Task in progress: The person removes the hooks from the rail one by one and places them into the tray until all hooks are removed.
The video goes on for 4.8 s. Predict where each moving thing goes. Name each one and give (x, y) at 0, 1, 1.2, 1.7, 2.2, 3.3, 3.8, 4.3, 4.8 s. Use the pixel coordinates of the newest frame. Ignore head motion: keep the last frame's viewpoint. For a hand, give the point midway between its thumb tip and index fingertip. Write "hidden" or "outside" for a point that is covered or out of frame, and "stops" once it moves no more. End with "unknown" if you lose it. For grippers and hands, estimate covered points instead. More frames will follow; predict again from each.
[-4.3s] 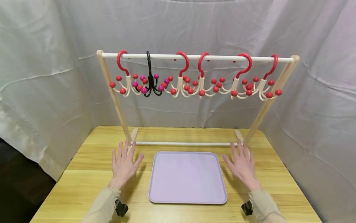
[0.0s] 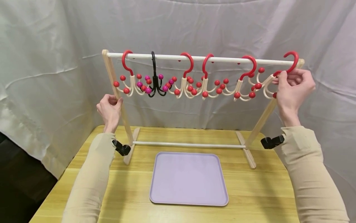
red and cream multi-prong hook: (269, 80) (273, 90) (266, 97) (236, 116) (203, 136) (173, 155) (169, 157) stops
right hand: (286, 70) (295, 81) (288, 89) (251, 110) (212, 129) (179, 150) (176, 152) stops

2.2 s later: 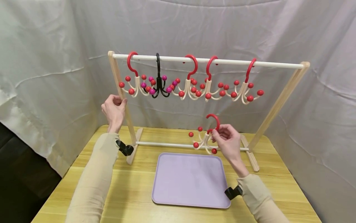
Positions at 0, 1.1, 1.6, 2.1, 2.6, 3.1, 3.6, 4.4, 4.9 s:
red and cream multi-prong hook: (206, 138) (176, 156) (172, 158) stops
right hand: (215, 131) (182, 151) (178, 153) (177, 153) (176, 152) (176, 152) (177, 150) (192, 139) (209, 123)

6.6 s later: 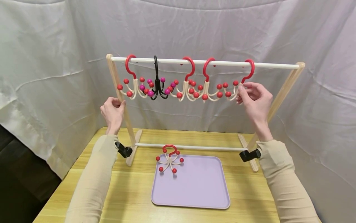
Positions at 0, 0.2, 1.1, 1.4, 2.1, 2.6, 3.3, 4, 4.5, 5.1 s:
red and cream multi-prong hook: (240, 88) (240, 88) (241, 88) (241, 88) (241, 84) (243, 82) (244, 87) (228, 112) (217, 124) (208, 138)
right hand: (241, 87) (246, 83) (251, 75) (250, 75) (254, 75) (256, 75) (259, 83) (239, 108) (227, 120) (217, 133)

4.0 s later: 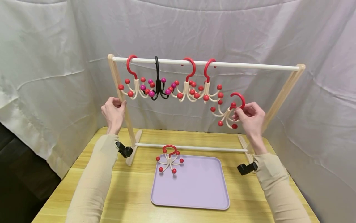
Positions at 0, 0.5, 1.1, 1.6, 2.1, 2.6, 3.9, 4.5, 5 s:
red and cream multi-prong hook: (228, 113) (217, 125) (208, 138) (200, 150) (195, 157) (194, 161) stops
right hand: (240, 109) (227, 121) (217, 134) (207, 144) (202, 153) (199, 158) (198, 160) (198, 159) (198, 157)

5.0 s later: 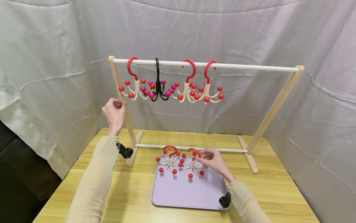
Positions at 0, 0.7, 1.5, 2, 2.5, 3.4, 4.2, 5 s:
right hand: (198, 157) (203, 149) (211, 130) (216, 116) (218, 101) (209, 81) (206, 77) (209, 75)

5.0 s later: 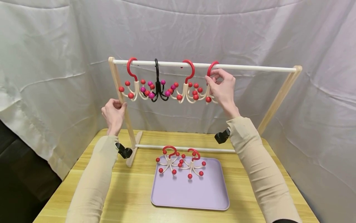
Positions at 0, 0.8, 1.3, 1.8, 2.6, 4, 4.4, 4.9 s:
red and cream multi-prong hook: (209, 89) (218, 86) (224, 84) (228, 92) (224, 116) (214, 155) (212, 160) (211, 163)
right hand: (208, 76) (220, 72) (227, 72) (235, 80) (236, 108) (224, 148) (222, 153) (220, 156)

